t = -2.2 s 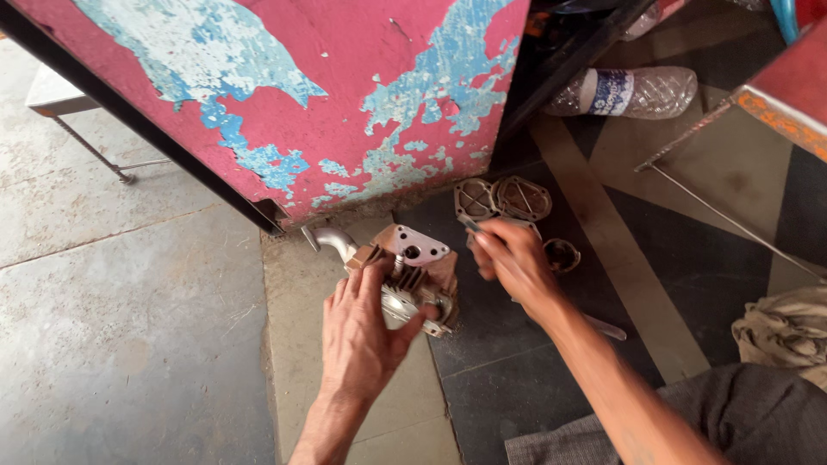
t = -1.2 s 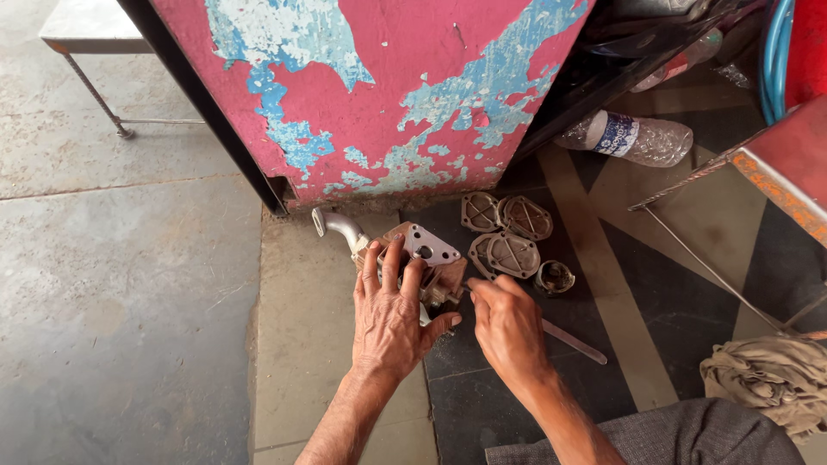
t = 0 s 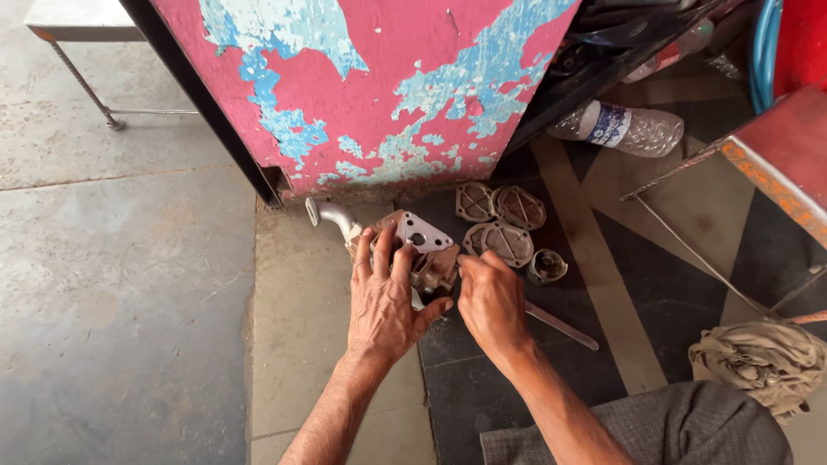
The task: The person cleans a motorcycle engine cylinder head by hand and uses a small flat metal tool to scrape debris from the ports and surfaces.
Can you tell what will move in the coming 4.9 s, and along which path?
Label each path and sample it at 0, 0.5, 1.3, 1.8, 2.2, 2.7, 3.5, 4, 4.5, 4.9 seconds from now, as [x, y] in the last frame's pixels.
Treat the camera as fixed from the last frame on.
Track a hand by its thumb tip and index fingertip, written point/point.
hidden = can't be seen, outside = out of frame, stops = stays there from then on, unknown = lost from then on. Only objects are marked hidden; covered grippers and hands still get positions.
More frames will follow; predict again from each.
small flat metal scraper blade: [459, 264] [459, 278] [469, 281] [474, 283] [464, 277] [463, 275] [460, 268] [459, 263] [461, 272] [461, 271]
right hand: [471, 273]/[466, 262] [469, 280]/[464, 269] [469, 306]/[463, 299] [483, 285]/[480, 274] [471, 280]/[469, 270] stops

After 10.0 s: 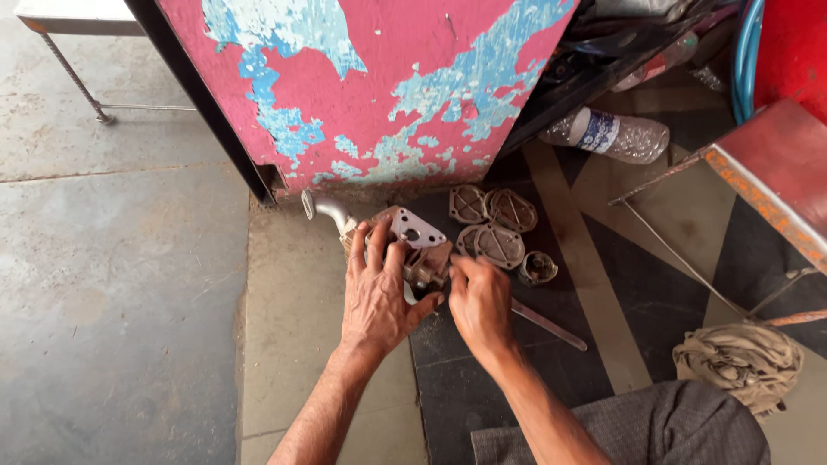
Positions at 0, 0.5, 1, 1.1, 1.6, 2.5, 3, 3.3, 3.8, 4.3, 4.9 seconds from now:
small flat metal scraper blade: [450, 262] [447, 276] [451, 275] [451, 263] [454, 266] [457, 266] [453, 278] [465, 282] [458, 280] [452, 275] [451, 273]
right hand: [456, 266]/[456, 258] [457, 282]/[453, 278] [457, 280]/[455, 271] [456, 266]/[456, 259] [458, 272]/[457, 262] [462, 278]/[458, 265] [458, 289]/[453, 276] [470, 289]/[468, 274] [464, 288]/[462, 277] [455, 280]/[454, 272] [458, 277]/[457, 267]

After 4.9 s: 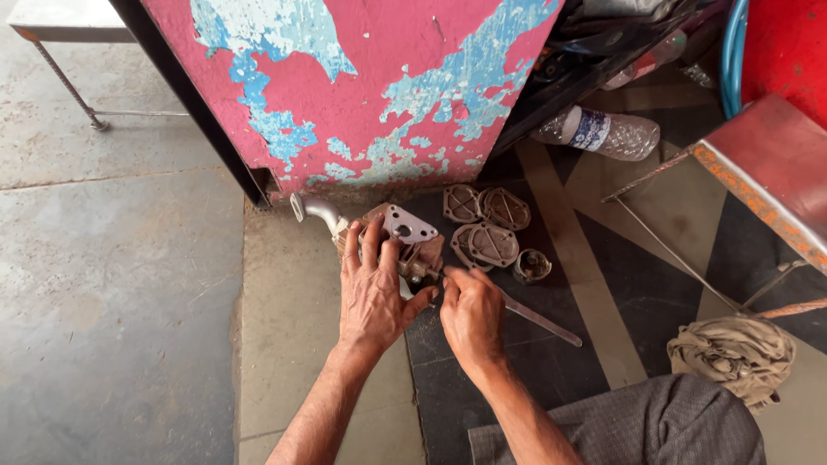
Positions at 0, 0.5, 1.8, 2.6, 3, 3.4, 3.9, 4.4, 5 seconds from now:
small flat metal scraper blade: [445, 274] [446, 270] [446, 284] [452, 273] [450, 276] [451, 272] [446, 273] [461, 273] [450, 271]

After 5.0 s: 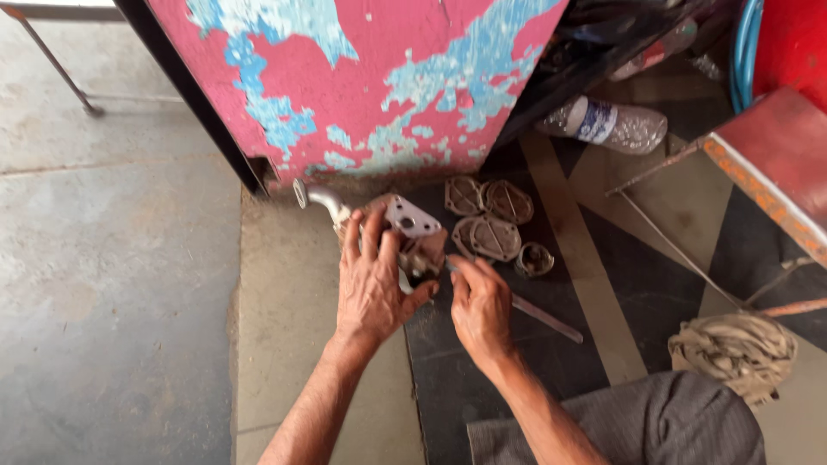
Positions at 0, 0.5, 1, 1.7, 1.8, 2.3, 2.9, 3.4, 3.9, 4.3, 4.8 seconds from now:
small flat metal scraper blade: [452, 267] [450, 278] [452, 272] [453, 272] [452, 278] [459, 267] [467, 274] [452, 284] [440, 288] [443, 288] [450, 282]
left hand: [430, 288]/[397, 237] [432, 292]/[399, 237] [430, 292]/[399, 242] [430, 290]/[397, 236] [433, 292]/[399, 238] [430, 291]/[398, 238] [429, 277]/[397, 240] [423, 267]/[382, 227] stops
right hand: [459, 277]/[455, 262] [453, 282]/[450, 268] [455, 280]/[453, 266] [455, 276]/[452, 264] [454, 280]/[452, 266] [462, 273]/[459, 259] [471, 283]/[466, 268] [454, 289]/[452, 274] [444, 292]/[437, 280] [443, 290]/[439, 280] [449, 284]/[445, 272]

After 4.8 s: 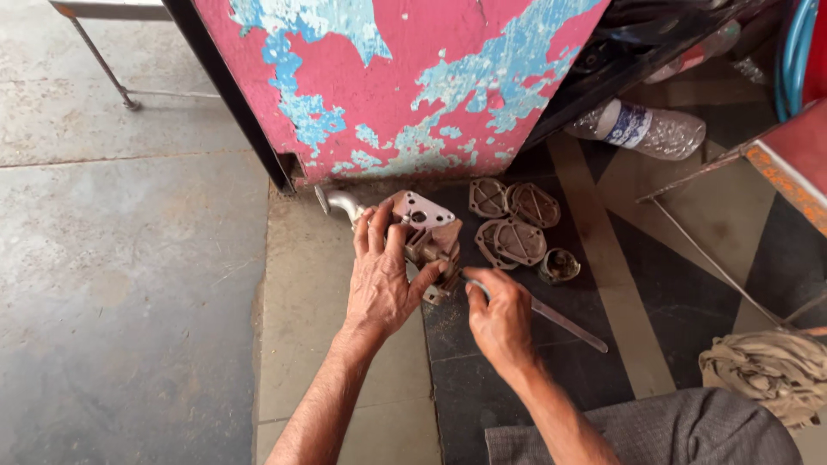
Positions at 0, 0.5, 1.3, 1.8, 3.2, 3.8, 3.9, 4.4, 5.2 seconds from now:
small flat metal scraper blade: [472, 283] [469, 285] [469, 285] [471, 280] [458, 286] [451, 298] [455, 298] [469, 280] [471, 286]
right hand: [471, 285]/[467, 272] [469, 290]/[465, 278] [465, 293]/[460, 280] [468, 285]/[463, 269] [468, 290]/[456, 284] [463, 303]/[451, 293] [462, 298]/[453, 290] [470, 285]/[466, 275] [471, 290]/[466, 281]

